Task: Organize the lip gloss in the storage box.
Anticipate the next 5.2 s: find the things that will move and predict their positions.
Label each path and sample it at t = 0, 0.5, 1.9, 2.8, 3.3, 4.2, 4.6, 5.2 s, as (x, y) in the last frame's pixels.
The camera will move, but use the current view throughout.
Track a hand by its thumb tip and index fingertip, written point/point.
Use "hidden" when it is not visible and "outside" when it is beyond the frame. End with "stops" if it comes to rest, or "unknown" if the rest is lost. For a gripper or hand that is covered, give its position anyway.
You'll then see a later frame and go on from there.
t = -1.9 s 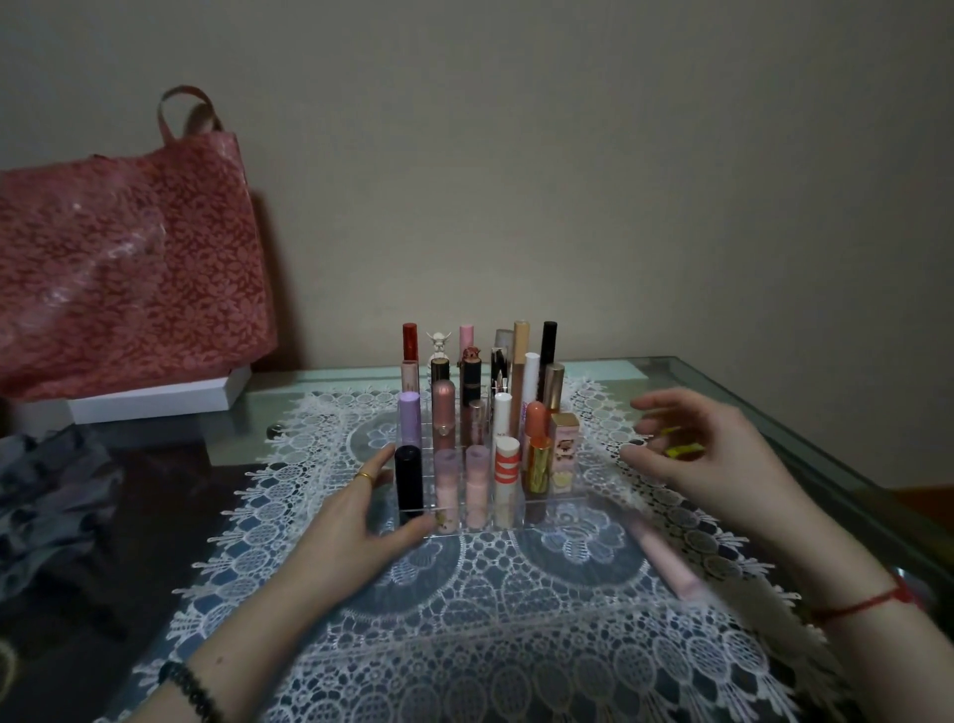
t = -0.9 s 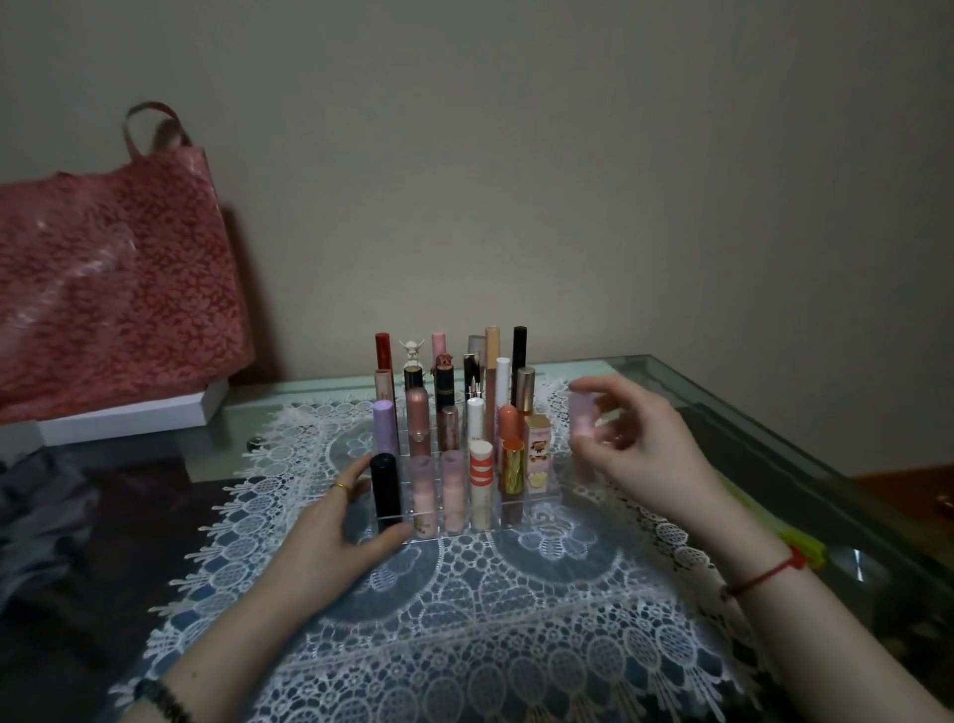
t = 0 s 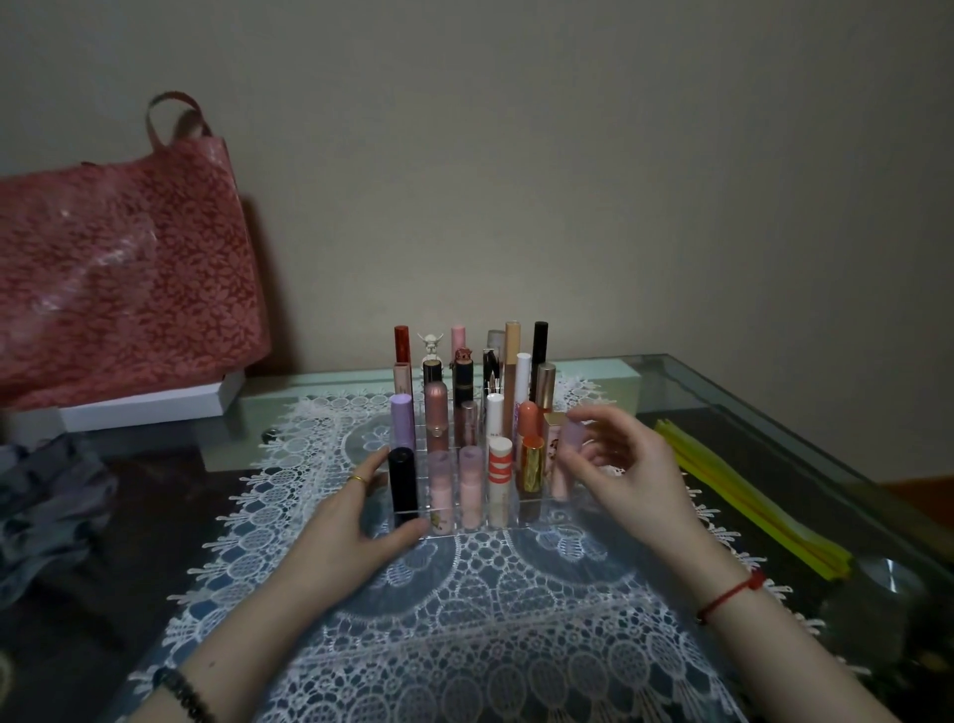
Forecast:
right hand: (559, 456)/(560, 419) (554, 470)/(554, 436) (478, 336)/(474, 338) (473, 364)/(481, 357) (473, 320)/(475, 323) (470, 337)/(467, 330) (471, 333)/(469, 330) (471, 328)/(471, 327)

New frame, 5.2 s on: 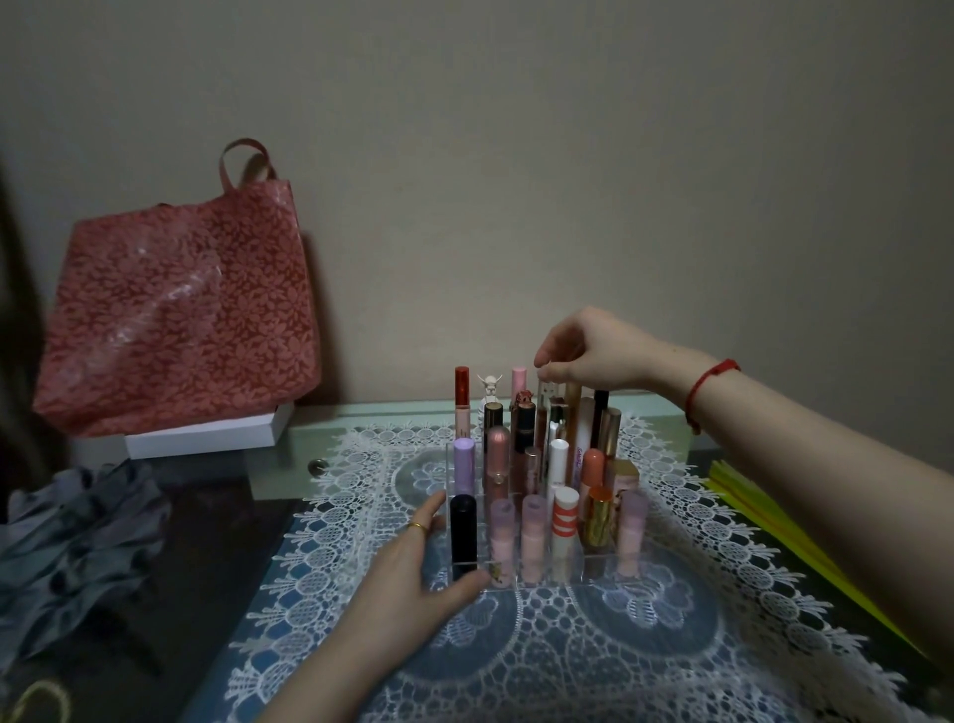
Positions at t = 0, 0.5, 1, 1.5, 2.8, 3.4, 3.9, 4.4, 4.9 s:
left hand: (499, 569)/(446, 474) (502, 572)/(446, 472) (501, 572)/(447, 474) (505, 582)/(452, 475) (486, 549)/(455, 477) (480, 543)/(456, 478) (483, 547)/(454, 478) (486, 553)/(454, 478) (487, 554)/(455, 479)
right hand: (533, 370)/(531, 368) (563, 367)/(558, 359) (572, 348)/(565, 333) (595, 425)/(587, 414) (605, 495)/(597, 488) (583, 467)/(574, 459) (584, 461)/(575, 455) (584, 452)/(577, 450) (581, 454)/(574, 450)

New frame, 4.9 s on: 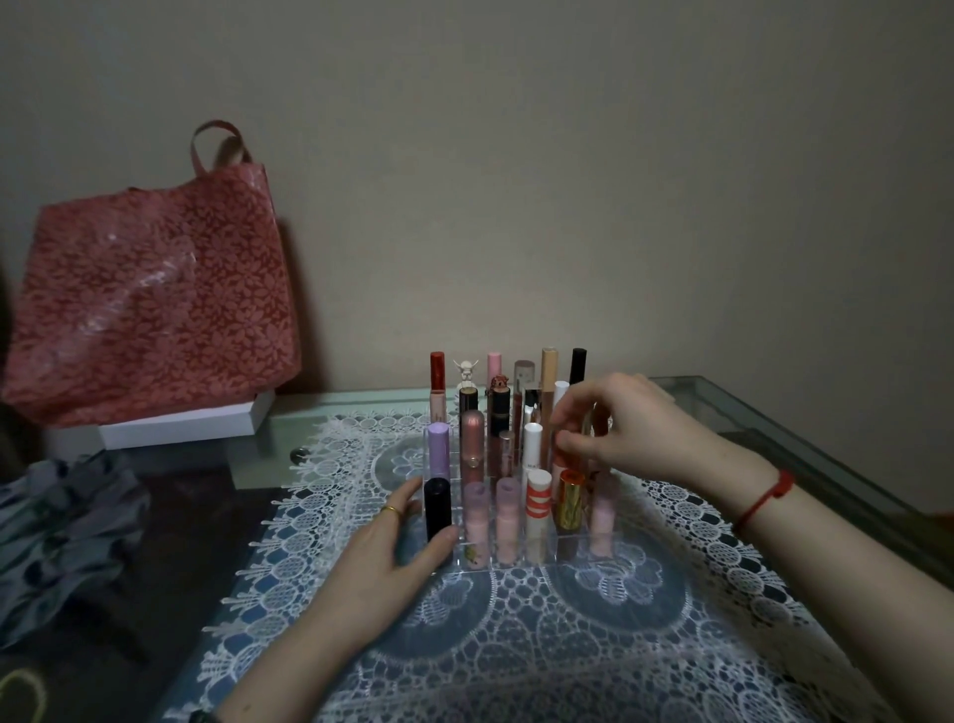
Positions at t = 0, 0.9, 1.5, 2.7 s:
coral orange lip gloss tube: (565, 455) (551, 469) (560, 465) (564, 453)
right hand: (554, 436)/(547, 433) (524, 379)/(517, 372) (541, 454)/(542, 449) (576, 419)/(578, 418)

